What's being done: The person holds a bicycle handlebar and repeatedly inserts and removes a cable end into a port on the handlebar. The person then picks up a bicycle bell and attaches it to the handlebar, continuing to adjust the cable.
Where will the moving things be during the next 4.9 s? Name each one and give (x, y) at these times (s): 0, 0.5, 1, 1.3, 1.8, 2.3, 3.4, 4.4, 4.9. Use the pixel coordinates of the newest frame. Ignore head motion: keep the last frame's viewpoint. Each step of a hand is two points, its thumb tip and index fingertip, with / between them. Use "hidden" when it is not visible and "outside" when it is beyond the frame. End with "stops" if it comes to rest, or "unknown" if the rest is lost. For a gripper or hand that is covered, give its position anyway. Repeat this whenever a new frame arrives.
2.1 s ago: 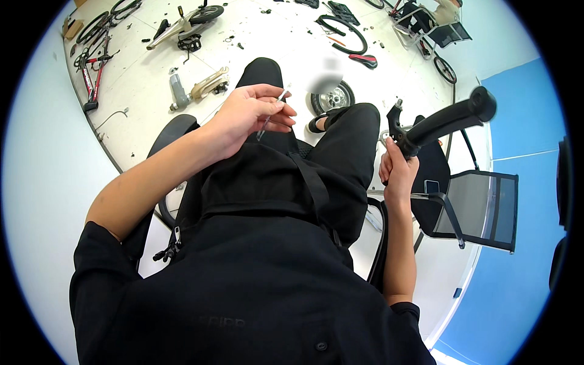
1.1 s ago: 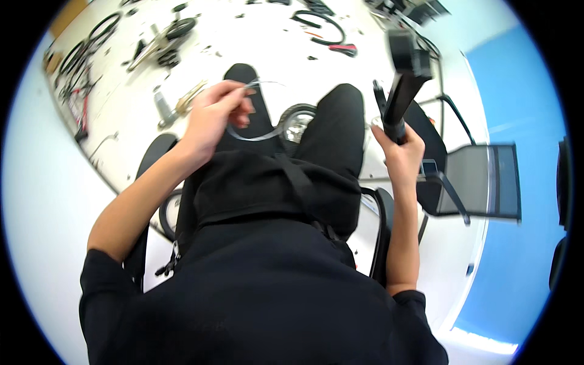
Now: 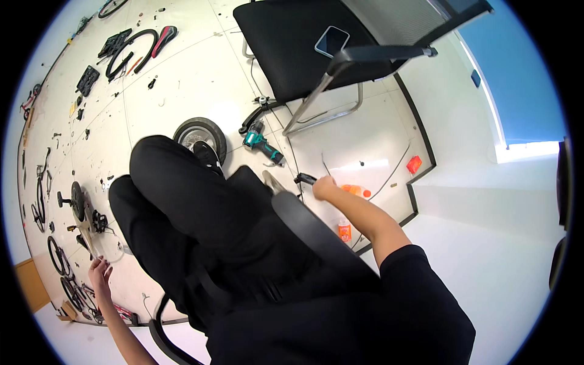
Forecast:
black handlebar half with silver bell: (258, 112) (258, 112) (269, 121) (250, 109) (100, 135) (91, 218) (166, 77) (169, 91) (162, 219)
looped thin metal cable: (109, 249) (141, 246) (167, 242) (180, 240) hidden hidden (126, 214) (164, 213) (68, 202)
left hand: (102, 259)/(102, 256) (151, 275)/(152, 274) (162, 236)/(164, 233) (167, 237)/(165, 236) (103, 137)/(117, 134) (90, 206)/(103, 204) (122, 158)/(131, 159) (154, 217)/(157, 220) (71, 225)/(73, 223)
right hand: (319, 195)/(322, 191) (269, 129)/(272, 126) (287, 120)/(288, 113) (267, 121)/(276, 119) (126, 144)/(120, 131) (148, 276)/(113, 252) (195, 59)/(185, 72) (206, 77)/(200, 110) (237, 228)/(212, 222)

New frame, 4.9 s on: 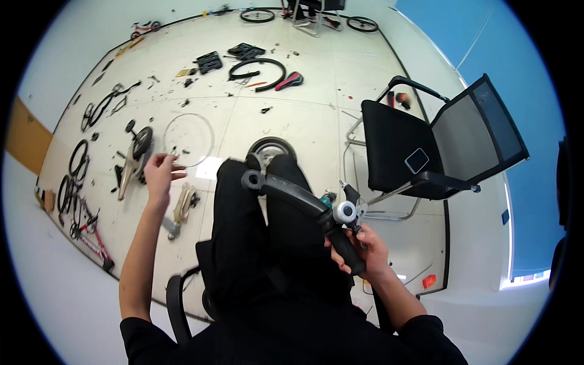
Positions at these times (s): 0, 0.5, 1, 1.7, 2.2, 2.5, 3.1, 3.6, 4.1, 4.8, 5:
black handlebar half with silver bell: (313, 207) (287, 257) (275, 248) (283, 238) (280, 239) (280, 238) (280, 238) (278, 245) (275, 250) (281, 241) (279, 242)
looped thin metal cable: (189, 140) (181, 238) (203, 241) (209, 253) (208, 252) (206, 250) (202, 253) (206, 250) (212, 252) (203, 245) (203, 246)
left hand: (172, 156)/(173, 156) (174, 257)/(175, 256) (187, 259)/(183, 240) (191, 258)/(193, 244) (188, 257)/(189, 244) (185, 256)/(185, 244) (181, 254)/(185, 247) (194, 252)/(200, 259) (209, 258)/(209, 262) (196, 254)/(198, 259) (197, 254)/(198, 261)
right hand: (361, 233)/(334, 228) (343, 289)/(314, 272) (334, 288)/(303, 263) (344, 268)/(311, 262) (340, 266)/(308, 257) (339, 257)/(308, 257) (337, 239)/(312, 255) (334, 262)/(307, 264) (330, 269)/(305, 259) (335, 245)/(309, 258) (334, 247)/(307, 259)

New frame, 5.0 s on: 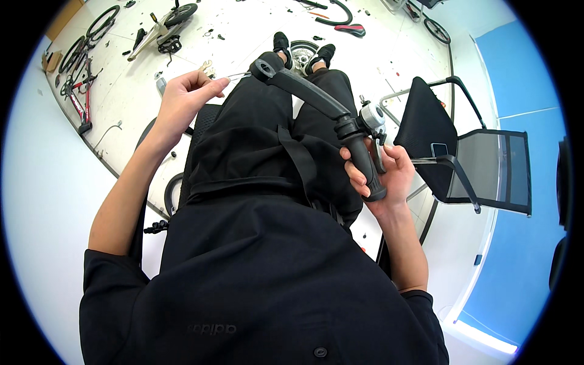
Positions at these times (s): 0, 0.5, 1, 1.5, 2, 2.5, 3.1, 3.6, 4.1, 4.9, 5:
right hand: (390, 144)/(353, 144) (381, 152)/(353, 147) (391, 141)/(353, 143) (384, 146)/(348, 152) (383, 147)/(348, 152) (379, 148)/(345, 155) (375, 150)/(353, 148) (383, 148)/(349, 150) (392, 142)/(352, 142) (383, 147)/(347, 154) (381, 148)/(347, 154)

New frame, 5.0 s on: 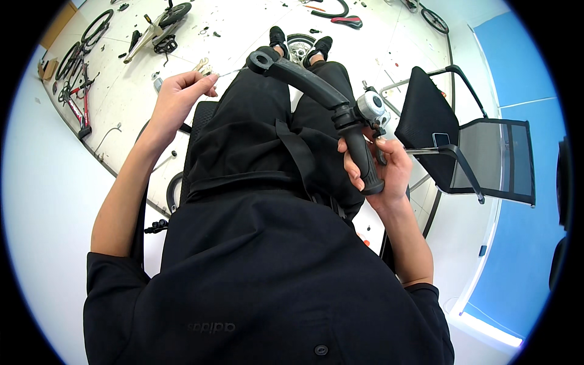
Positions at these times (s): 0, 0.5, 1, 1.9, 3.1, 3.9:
right hand: (381, 138)/(347, 146) (388, 134)/(352, 139) (393, 131)/(354, 134) (384, 137)/(350, 142) (381, 135)/(354, 133) (384, 142)/(353, 135)

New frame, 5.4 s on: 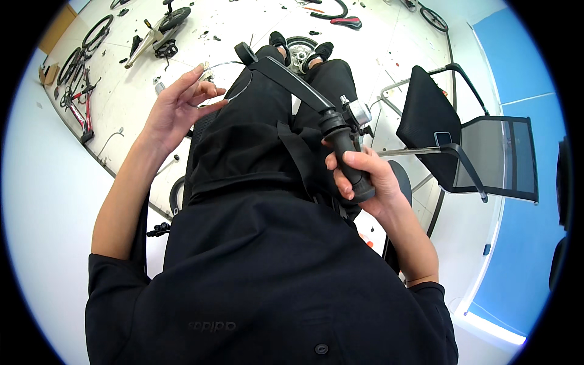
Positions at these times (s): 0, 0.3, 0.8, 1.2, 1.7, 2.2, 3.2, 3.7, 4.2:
black handlebar half with silver bell: (318, 102) (317, 102) (323, 102) (326, 99) (320, 103) (306, 117) (304, 118) (306, 111) (304, 110)
looped thin metal cable: (224, 84) (223, 86) (226, 88) (228, 87) (222, 97) (209, 124) (218, 133) (214, 115) (221, 112)
left hand: (195, 67)/(179, 101) (196, 70)/(181, 102) (205, 71)/(188, 105) (207, 72)/(194, 106) (197, 70)/(221, 87) (204, 68)/(229, 107) (208, 85)/(239, 94) (219, 84)/(228, 100) (225, 90)/(229, 105)
right hand: (350, 152)/(335, 150) (349, 155)/(336, 151) (353, 154)/(341, 149) (357, 151)/(345, 148) (352, 161)/(343, 154) (341, 181)/(335, 166) (339, 187)/(337, 170) (334, 177)/(338, 162) (331, 172)/(335, 156)

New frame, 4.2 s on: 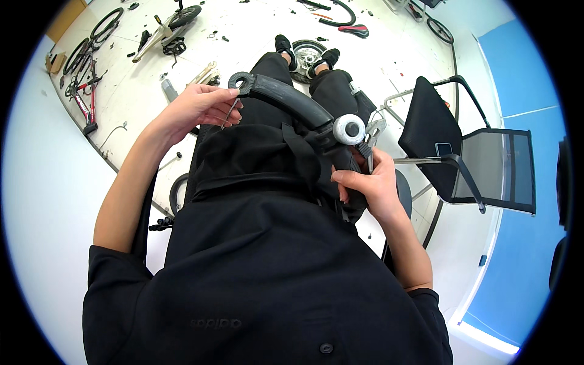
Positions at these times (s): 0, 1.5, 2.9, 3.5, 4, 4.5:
black handlebar half with silver bell: (312, 114) (304, 138) (310, 126) (312, 120) stops
looped thin metal cable: (230, 111) (226, 111) (220, 112) (225, 118) (220, 115) (218, 119)
left hand: (236, 90)/(238, 105) (228, 87)/(226, 108) (236, 91)/(232, 101) (234, 95)/(238, 105) stops
right hand: (336, 176)/(340, 160) (352, 179)/(350, 153) (350, 191)/(347, 158) (356, 178)/(350, 167) (353, 192)/(348, 160) (357, 182)/(347, 160)

